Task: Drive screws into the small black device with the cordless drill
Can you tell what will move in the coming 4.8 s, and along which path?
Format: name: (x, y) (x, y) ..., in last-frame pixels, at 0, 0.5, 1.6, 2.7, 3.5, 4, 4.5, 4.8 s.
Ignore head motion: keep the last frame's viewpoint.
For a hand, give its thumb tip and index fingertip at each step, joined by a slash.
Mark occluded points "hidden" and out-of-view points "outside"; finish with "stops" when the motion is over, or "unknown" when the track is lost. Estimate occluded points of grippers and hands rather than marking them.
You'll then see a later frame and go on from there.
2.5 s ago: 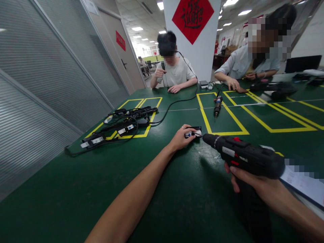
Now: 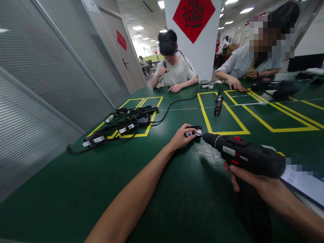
right hand: (232, 165)/(225, 170) (232, 165)/(226, 171) (233, 165)/(228, 171) (232, 166)/(227, 171) (232, 165)/(227, 159) (232, 167)/(226, 155) (234, 168)/(228, 169) (234, 165)/(227, 170)

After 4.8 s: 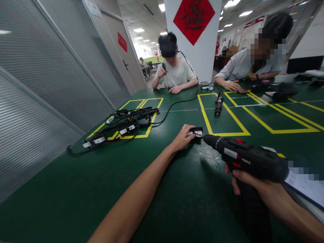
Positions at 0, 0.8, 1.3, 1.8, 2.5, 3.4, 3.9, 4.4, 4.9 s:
black cordless drill: (248, 168) (247, 167) (248, 167) (246, 166) (236, 164) (236, 166) (239, 163) (239, 165) (240, 166)
right hand: (235, 167)/(229, 171) (234, 167)/(229, 170) (235, 167)/(229, 170) (232, 169)/(227, 173) (219, 166)/(220, 173) (227, 165)/(218, 167) (231, 163)/(223, 166) (230, 165)/(222, 169) (230, 165)/(224, 169)

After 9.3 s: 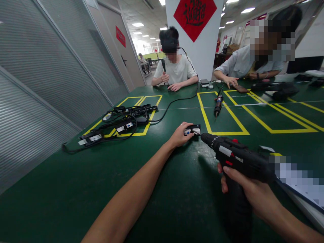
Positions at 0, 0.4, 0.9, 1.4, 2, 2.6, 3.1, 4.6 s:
black cordless drill: (236, 167) (237, 166) (238, 163) (237, 161) (232, 160) (219, 154) (225, 155) (227, 156)
small black device with white label: (192, 130) (192, 130) (192, 129) (192, 128) (191, 127) (186, 125) (187, 126) (188, 127)
left hand: (193, 134)/(195, 125) (193, 134)/(195, 125) (193, 133)/(195, 124) (193, 132)/(194, 123) (191, 131)/(193, 122) (187, 129)/(188, 120) (188, 130)/(189, 121) (189, 130)/(190, 122)
right hand: (226, 165)/(220, 169) (228, 166)/(221, 168) (228, 162)/(221, 164) (228, 161)/(220, 164) (223, 159)/(216, 162) (212, 153)/(205, 156) (217, 155)/(209, 159) (217, 155)/(212, 160)

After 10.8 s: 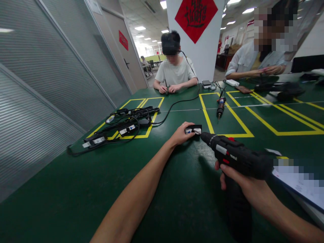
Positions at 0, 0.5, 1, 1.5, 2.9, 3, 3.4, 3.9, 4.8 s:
right hand: (222, 163)/(217, 165) (224, 164)/(218, 167) (222, 164)/(218, 164) (222, 164)/(218, 165) (222, 164)/(215, 156) (222, 164)/(215, 159) (222, 164)/(215, 165) (222, 165)/(217, 167) (222, 164)/(216, 163)

